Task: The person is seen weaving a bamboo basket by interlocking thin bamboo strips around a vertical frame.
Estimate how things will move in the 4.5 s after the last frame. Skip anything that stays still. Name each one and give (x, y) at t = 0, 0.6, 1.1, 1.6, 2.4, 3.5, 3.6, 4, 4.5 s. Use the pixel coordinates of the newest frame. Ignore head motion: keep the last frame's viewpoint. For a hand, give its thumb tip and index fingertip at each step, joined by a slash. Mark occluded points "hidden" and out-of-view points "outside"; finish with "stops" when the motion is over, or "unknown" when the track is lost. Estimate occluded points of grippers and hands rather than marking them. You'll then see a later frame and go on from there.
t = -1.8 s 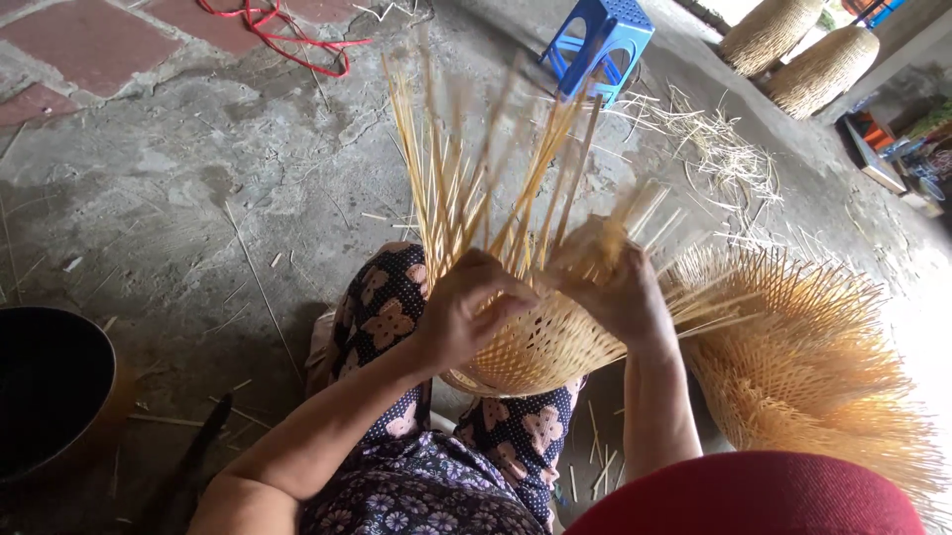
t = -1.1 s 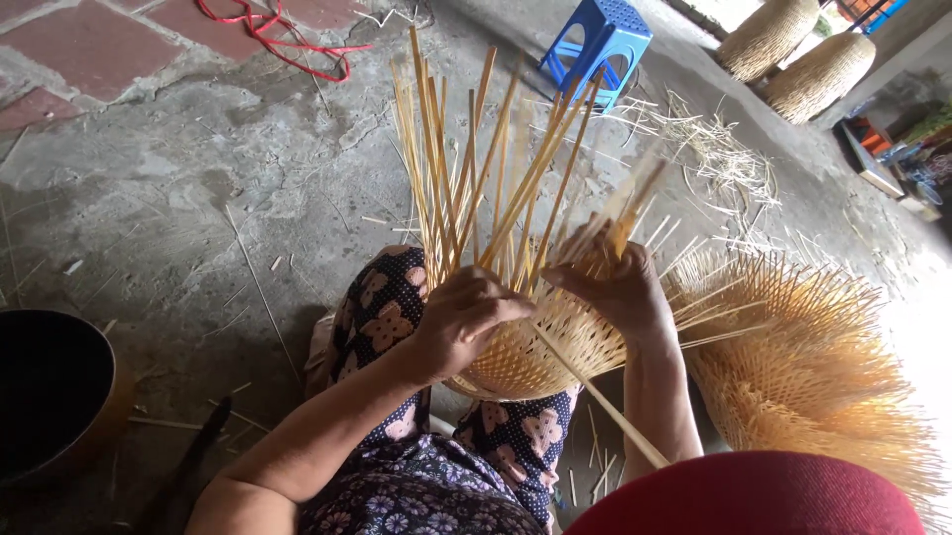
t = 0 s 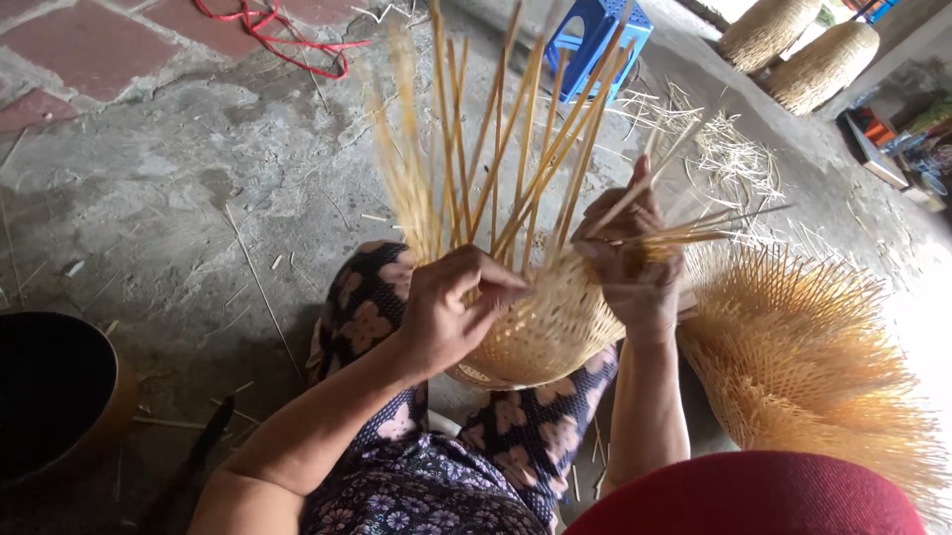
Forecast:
partly woven bamboo basket: (535, 309) (545, 324) (540, 320) (537, 318) (535, 317) (489, 387) (488, 385) (499, 372) (540, 289)
left hand: (523, 293)/(512, 291) (506, 296)/(504, 317) (526, 294)/(518, 298) (525, 301)/(516, 293) (530, 266)/(529, 239) (587, 315)/(606, 310) (589, 310)/(611, 300) (606, 299)/(621, 279) (555, 238)/(563, 246)
right hand: (631, 234)/(629, 167) (559, 257)/(565, 246) (550, 272)/(568, 252) (559, 259)/(591, 256) (550, 261)/(562, 252) (429, 239)/(441, 222) (424, 237)/(434, 218) (442, 234)/(443, 209) (607, 254)/(605, 232)

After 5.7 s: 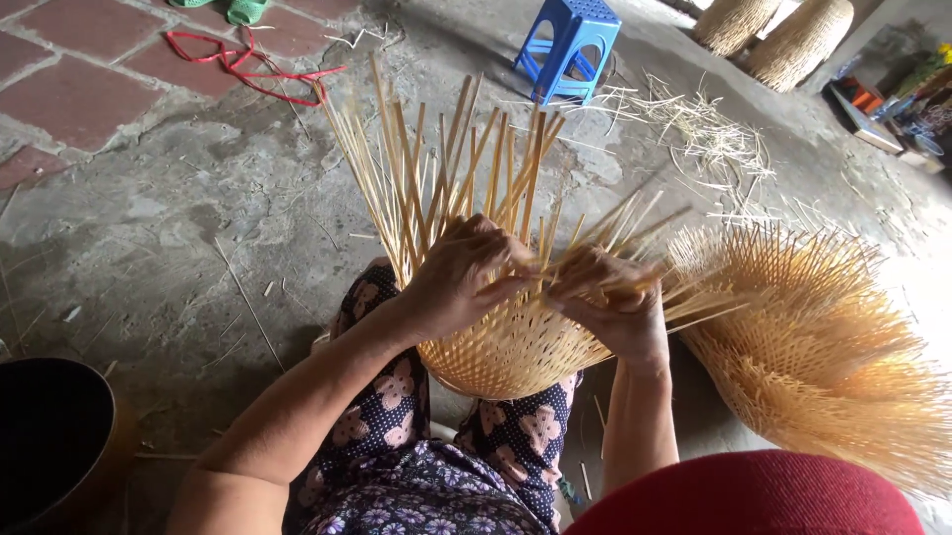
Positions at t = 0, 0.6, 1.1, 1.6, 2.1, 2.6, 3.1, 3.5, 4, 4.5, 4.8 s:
left hand: (531, 286)/(525, 262) (521, 292)/(529, 263) (530, 302)/(541, 257) (537, 288)/(531, 273) (531, 287)/(534, 293) (539, 281)/(540, 277) (545, 299)/(552, 288) (535, 292)/(554, 253) (549, 301)/(570, 244) (544, 291)/(557, 264) (552, 296)/(567, 273)
right hand: (554, 296)/(564, 288) (549, 293)/(557, 278) (551, 301)/(560, 290) (664, 306)/(735, 287) (563, 291)/(581, 289) (589, 307)/(592, 293) (577, 309)/(573, 298) (548, 294)/(558, 289) (565, 292)/(575, 285) (581, 296)/(591, 292) (607, 305)/(617, 295)

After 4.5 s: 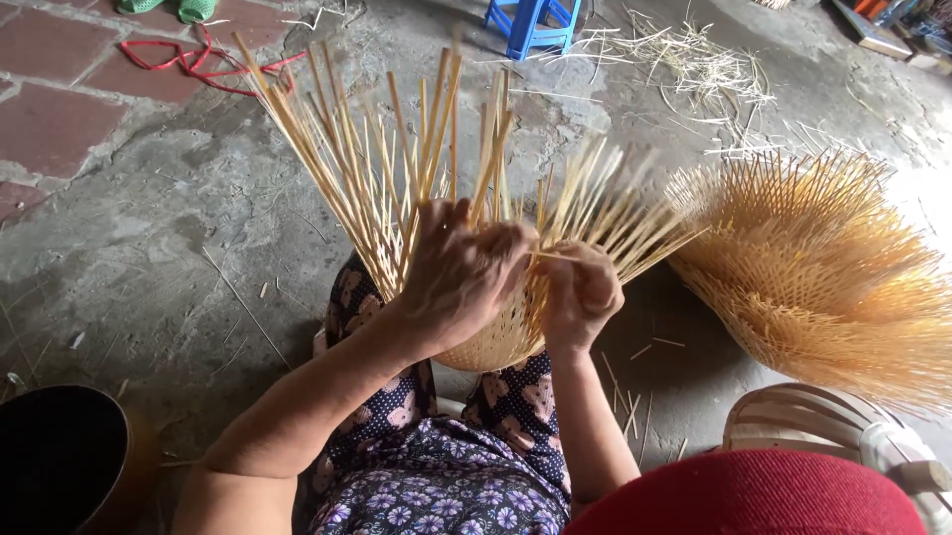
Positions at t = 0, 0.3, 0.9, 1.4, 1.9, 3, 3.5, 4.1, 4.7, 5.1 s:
partly woven bamboo basket: (497, 309) (496, 308) (511, 309) (516, 301) (491, 303) (503, 307) (517, 303) (518, 314) (520, 313) (513, 314)
left hand: (517, 265)/(523, 236) (525, 270)/(534, 244) (517, 265)/(547, 236) (509, 231)/(539, 196) (530, 256)/(543, 201) (542, 255)/(550, 232) (535, 249)/(551, 238) (554, 259)/(556, 258) (554, 267)/(559, 256) (549, 264)/(545, 241)
right hand: (555, 265)/(564, 260) (581, 271)/(589, 260) (553, 276)/(568, 268) (540, 256)/(547, 247) (539, 262)/(550, 260) (581, 275)/(580, 270) (635, 282)/(640, 273) (562, 285)/(574, 270) (604, 279)/(609, 274) (571, 269)/(581, 264)

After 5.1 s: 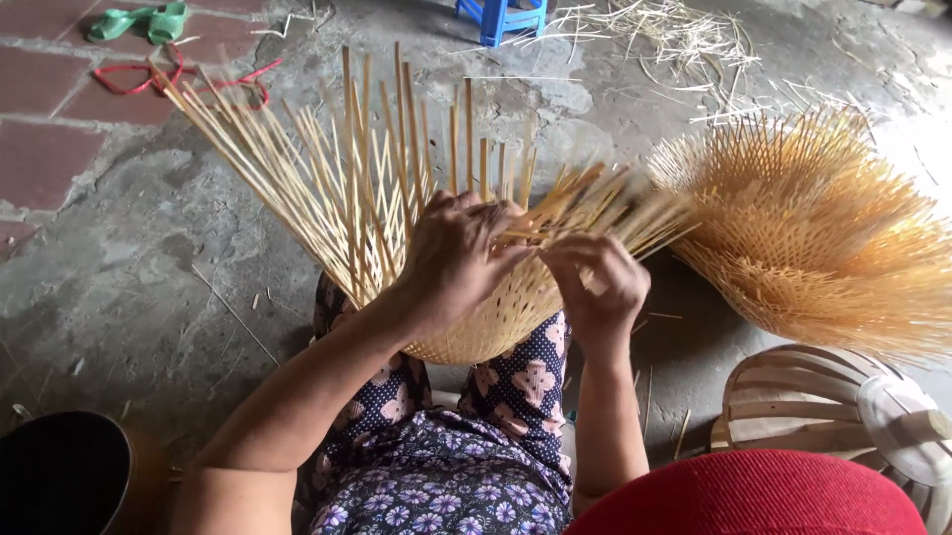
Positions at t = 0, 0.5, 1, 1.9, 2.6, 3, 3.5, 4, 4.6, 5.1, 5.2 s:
partly woven bamboo basket: (494, 303) (488, 304) (482, 304) (485, 316) (488, 307) (487, 308) (487, 307) (465, 305) (473, 301) (464, 301) (475, 303)
left hand: (526, 249)/(520, 227) (529, 251)/(518, 225) (524, 253)/(516, 231) (525, 269)/(530, 267) (509, 260)/(513, 252) (507, 261)/(512, 264) (505, 261)/(488, 234) (493, 247)/(482, 241) (499, 253)/(487, 244) (489, 242)/(479, 238) (494, 253)/(483, 252)
right hand: (547, 252)/(556, 246) (541, 246)/(549, 242) (535, 242)/(546, 245) (568, 220)/(552, 203) (535, 233)/(539, 227) (521, 223)/(529, 215) (525, 232)/(533, 216) (504, 222)/(499, 220) (542, 225)/(532, 212) (483, 238)/(485, 217) (506, 213)/(511, 180)

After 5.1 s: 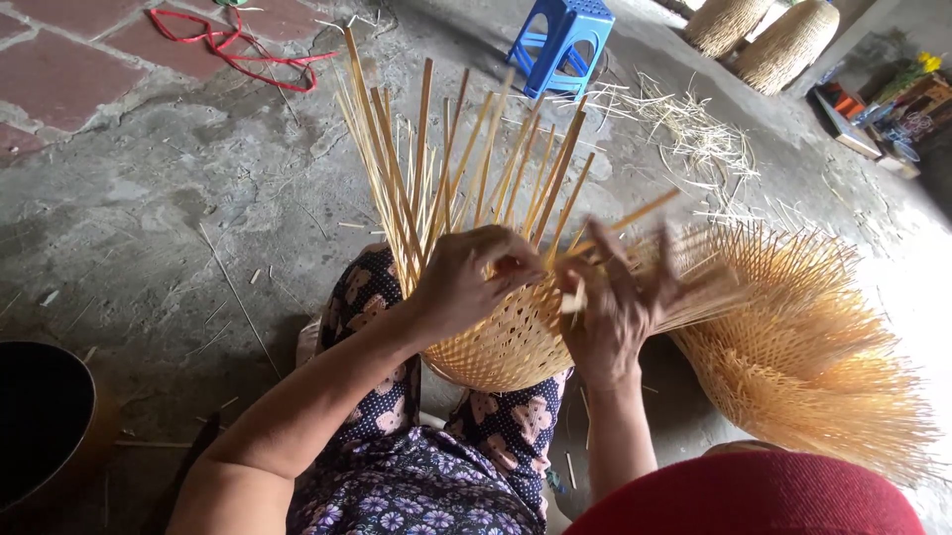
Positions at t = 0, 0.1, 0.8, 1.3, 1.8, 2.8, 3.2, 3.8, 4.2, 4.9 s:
partly woven bamboo basket: (509, 321) (511, 324) (511, 325) (516, 296) (537, 290) (515, 317) (521, 316) (525, 318) (525, 322) (541, 327)
left hand: (538, 271)/(530, 265) (541, 282)/(532, 279) (497, 277)/(516, 236) (485, 250)/(472, 236) (518, 260)/(509, 248) (495, 283)/(489, 275) (515, 294)/(504, 264) (524, 306)/(533, 262) (522, 308)/(527, 293) (523, 317)/(526, 289)
right hand: (554, 269)/(565, 250) (563, 248)/(577, 220) (552, 247)/(554, 244) (645, 222)/(654, 208) (698, 221)/(706, 212) (629, 260)/(632, 250) (613, 256)/(614, 250) (597, 261)/(599, 267) (600, 253)/(605, 249) (567, 279)/(579, 257)

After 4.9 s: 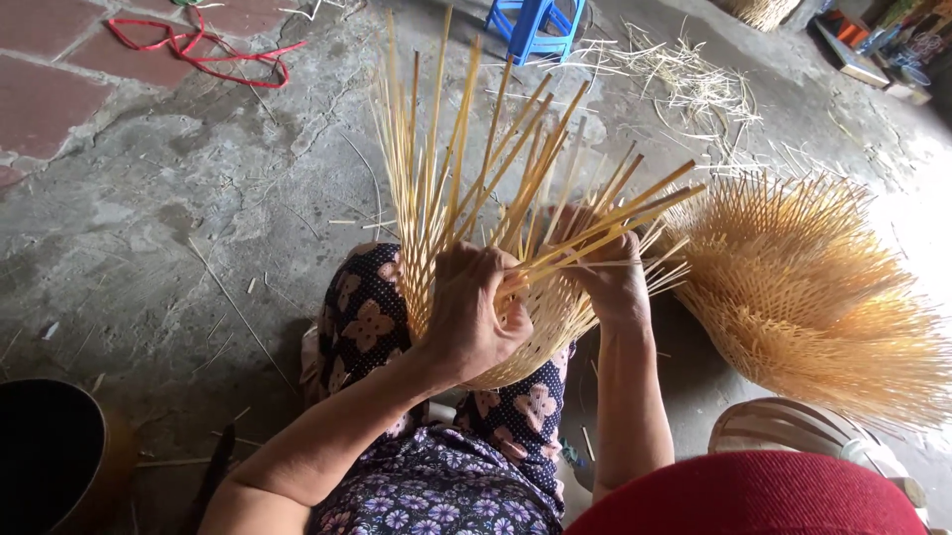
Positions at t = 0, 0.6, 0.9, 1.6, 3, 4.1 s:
partly woven bamboo basket: (533, 309) (524, 313) (528, 315) (528, 324) (518, 322) (516, 299)
left hand: (512, 301)/(511, 273) (509, 307)/(512, 309) (516, 301)/(525, 306) (525, 305)/(524, 308) (510, 291)/(513, 293) (512, 275)/(498, 273)
right hand: (555, 257)/(566, 233) (532, 260)/(566, 236) (534, 254)/(554, 247) (520, 285)/(538, 251) (520, 291)/(548, 268) (602, 201)/(623, 175)

